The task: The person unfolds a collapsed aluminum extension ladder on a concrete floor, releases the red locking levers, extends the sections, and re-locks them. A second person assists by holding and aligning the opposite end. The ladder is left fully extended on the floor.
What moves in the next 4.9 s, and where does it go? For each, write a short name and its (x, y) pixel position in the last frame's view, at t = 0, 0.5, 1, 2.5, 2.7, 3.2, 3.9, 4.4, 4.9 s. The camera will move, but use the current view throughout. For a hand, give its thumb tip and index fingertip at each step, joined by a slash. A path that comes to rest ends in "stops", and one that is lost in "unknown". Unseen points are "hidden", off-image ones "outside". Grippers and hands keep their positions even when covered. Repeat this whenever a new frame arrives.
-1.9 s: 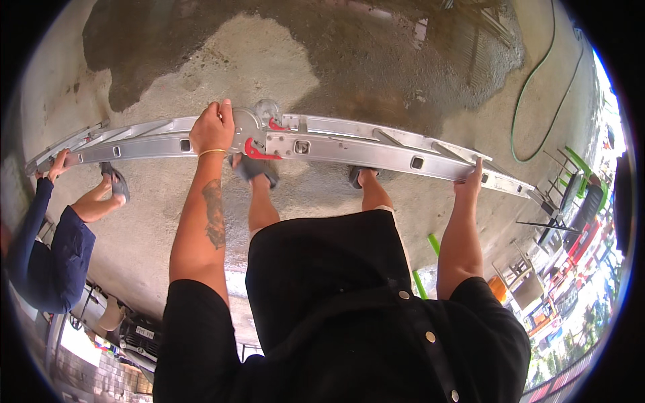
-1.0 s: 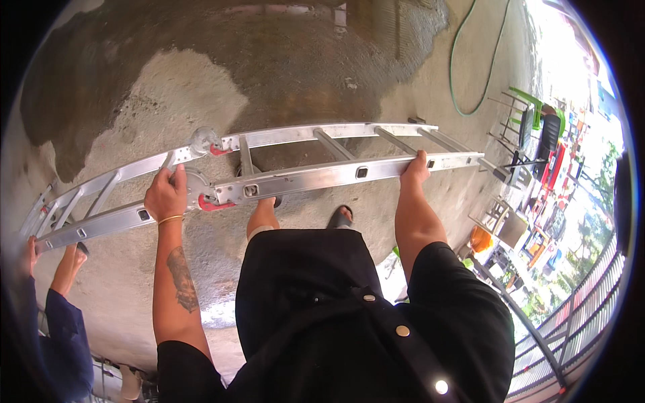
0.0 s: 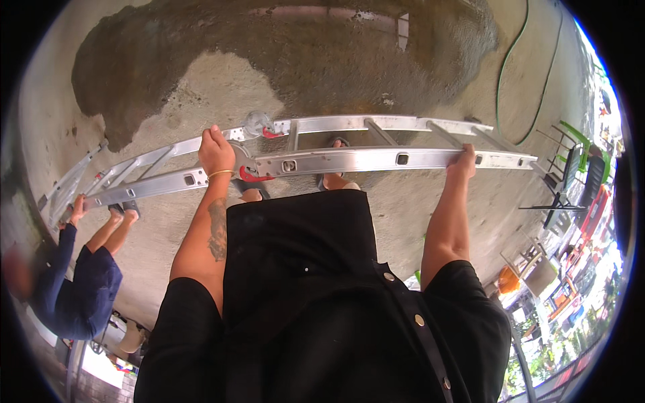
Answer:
aluminum folding ladder with red levers: (272, 148) (256, 152) (261, 153) (249, 147) (249, 145) (255, 145) stops
left hand: (215, 126)/(217, 133) (215, 144)/(219, 149) (225, 152)/(230, 158) (234, 221)/(226, 218) (244, 177)/(208, 162) (249, 184)/(226, 145) (252, 184)/(231, 146) (223, 194)/(209, 202) (269, 181)/(262, 182)
right hand: (467, 143)/(463, 150) (462, 147)/(458, 151) (453, 152)/(452, 156) (448, 147)/(454, 164) (445, 148)/(448, 164) (442, 159)/(441, 164) (444, 156)/(444, 161) (446, 154)/(445, 157) (451, 151)/(449, 152)

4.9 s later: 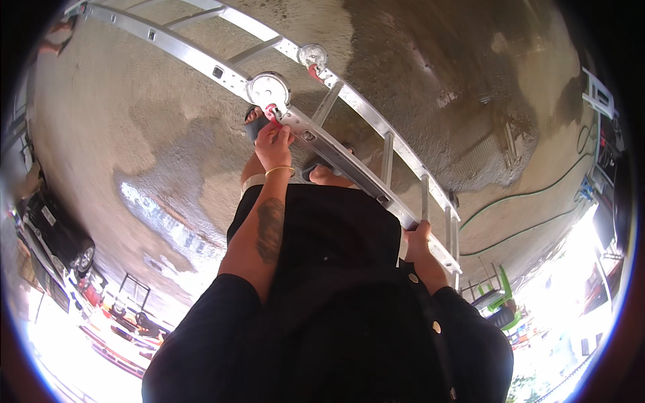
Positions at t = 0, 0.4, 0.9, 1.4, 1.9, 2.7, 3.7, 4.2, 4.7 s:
aluminum folding ladder with red levers: (294, 83) (295, 81) (290, 77) (294, 84) (301, 86) (297, 84) (282, 33) (302, 39) (300, 49)
cigarette: hidden hidden hidden (369, 154) (368, 161) (379, 159) outside outside outside
left hand: (287, 126)/(278, 121) (289, 130)/(280, 123) (316, 156)/(312, 134) (354, 190)/(366, 165) (353, 196)/(362, 171) (370, 194)/(375, 168) outside outside unknown
right hand: (422, 219)/(419, 218) (423, 218)/(419, 218) (421, 214)/(414, 213) (432, 237)/(417, 230) (437, 242)/(424, 238) (432, 234)/(420, 234) (473, 179)/(460, 186) (469, 176)/(454, 178) (440, 197)/(455, 189)

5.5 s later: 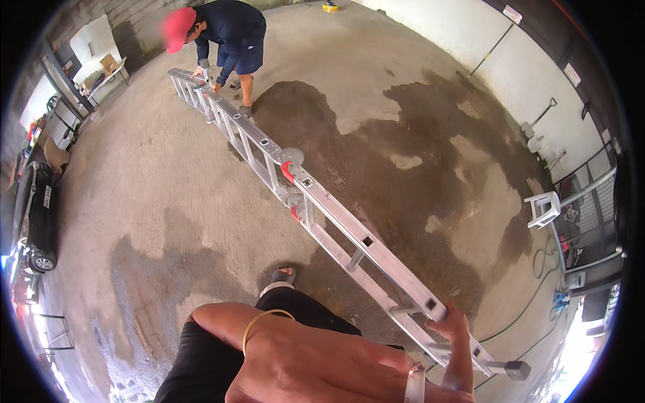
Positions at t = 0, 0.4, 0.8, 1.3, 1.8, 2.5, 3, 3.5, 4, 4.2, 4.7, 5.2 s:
aluminum folding ladder with red levers: (292, 189) (274, 177) (274, 169) (278, 184) (282, 186) (280, 180) (277, 181) (283, 192) (275, 191) (275, 192) (273, 185) (270, 182)
cigarette: (415, 384) (347, 192) (350, 176) (343, 209) (347, 208) (346, 207) (361, 193) (357, 202) (354, 201) (364, 214) hidden hidden
left hand: outside (332, 231)/(353, 181) (333, 210)/(353, 181) (327, 230)/(342, 215) (331, 230)/(348, 211) (330, 222)/(342, 215) (345, 207)/(357, 202) (350, 213)/(354, 210) (347, 221)/(355, 211) (350, 230)/(357, 222) (341, 221)/(345, 212) (343, 226)/(349, 216)
right hand: (427, 326)/(444, 312) (439, 350)/(463, 337) (434, 325)/(457, 317) (408, 338)/(431, 329) (409, 328)/(428, 320) (419, 329)/(431, 312) (442, 313)/(441, 299) (431, 304)/(427, 293) (431, 308)/(426, 298) (426, 310)/(424, 300) (383, 373)/(380, 373) (403, 391)/(396, 379)

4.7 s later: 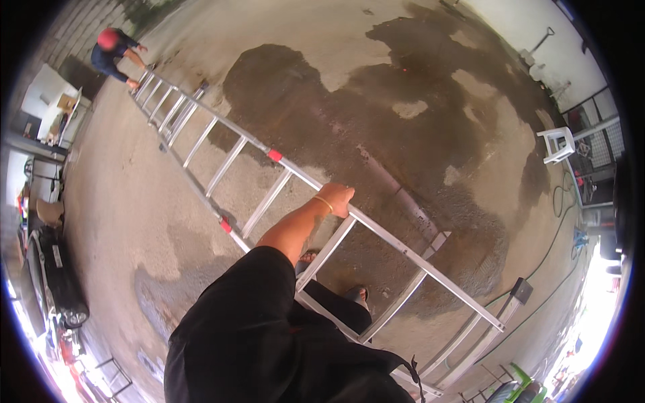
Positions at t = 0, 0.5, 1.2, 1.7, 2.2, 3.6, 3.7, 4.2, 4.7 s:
aluminum folding ladder with red levers: (250, 189) (245, 187) (239, 200) (225, 211) (230, 206) (243, 203) (245, 203) (250, 204) (249, 193)
left hand: (344, 212)/(347, 198) (348, 217)/(353, 202) (305, 213)/(300, 192) (236, 225)/(226, 211) (240, 224)/(233, 212) (269, 267)/(261, 246) (270, 266)/(262, 248) (297, 295)/(288, 279) (279, 304)/(271, 295)
right hand: (417, 371)/(415, 368) (438, 396)/(431, 382) outside outside/(404, 398) outside/(406, 396) (399, 380)/(395, 380) (396, 374)/(392, 375) (377, 342)/(375, 340) (372, 329)/(371, 327)

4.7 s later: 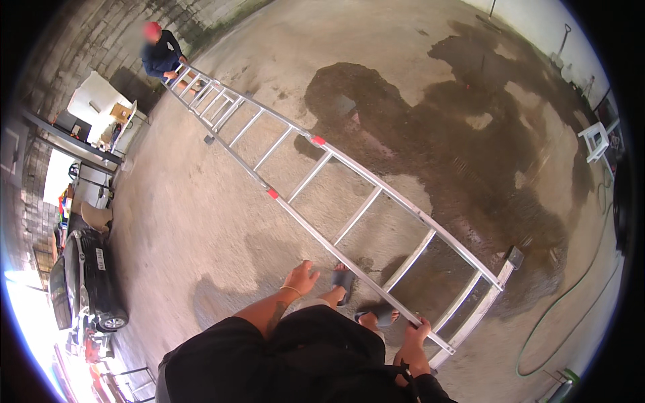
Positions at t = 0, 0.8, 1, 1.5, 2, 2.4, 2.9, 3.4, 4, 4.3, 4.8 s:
aluminum folding ladder with red levers: (294, 166) (290, 169) (292, 170) (295, 170) (270, 166) (138, 124) stops
left hand: (318, 273)/(310, 263) (281, 287)/(274, 277) (278, 290)/(272, 280) (254, 303)/(247, 295) (226, 329)/(221, 322) (200, 290)/(200, 287) (150, 258)/(153, 261) (153, 291)/(156, 298) (130, 177)/(133, 179) (142, 157)/(145, 156) (146, 197)/(149, 198)
right hand: (423, 318)/(422, 316) (415, 323)/(414, 322) (417, 320)/(415, 322) (404, 322)/(412, 322) (462, 297)/(481, 279) (387, 362)/(401, 365) (345, 270)/(352, 266) (178, 148)/(189, 141) (192, 161)/(207, 155) (172, 174)/(185, 172) (195, 209)/(212, 212)

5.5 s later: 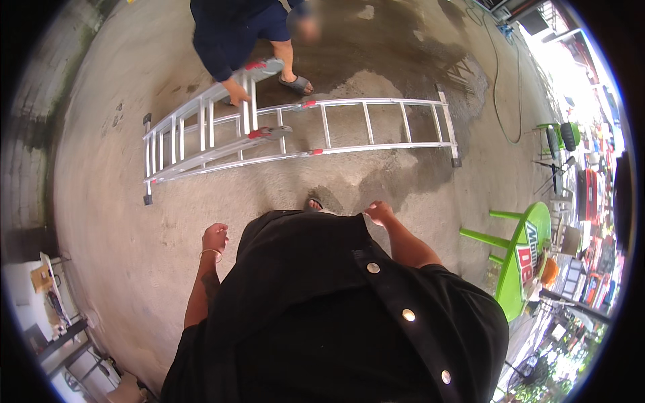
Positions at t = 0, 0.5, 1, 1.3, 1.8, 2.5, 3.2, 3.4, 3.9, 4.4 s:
left hand: (223, 232)/(227, 229) (209, 228)/(212, 227) (212, 212)/(217, 212) (215, 211)/(220, 212) (214, 219)/(219, 220) (217, 250)/(219, 249) (235, 249)/(236, 248) (227, 249)/(229, 247) (228, 238)/(231, 236) (234, 240)/(237, 238)
right hand: (364, 211)/(370, 208) (342, 228)/(348, 222) (342, 244)/(346, 245) (341, 237)/(350, 233) (339, 234)/(346, 230) (340, 232)/(347, 225) (361, 217)/(366, 212) (353, 215)/(358, 208) (353, 228)/(359, 224) (357, 229)/(363, 225)

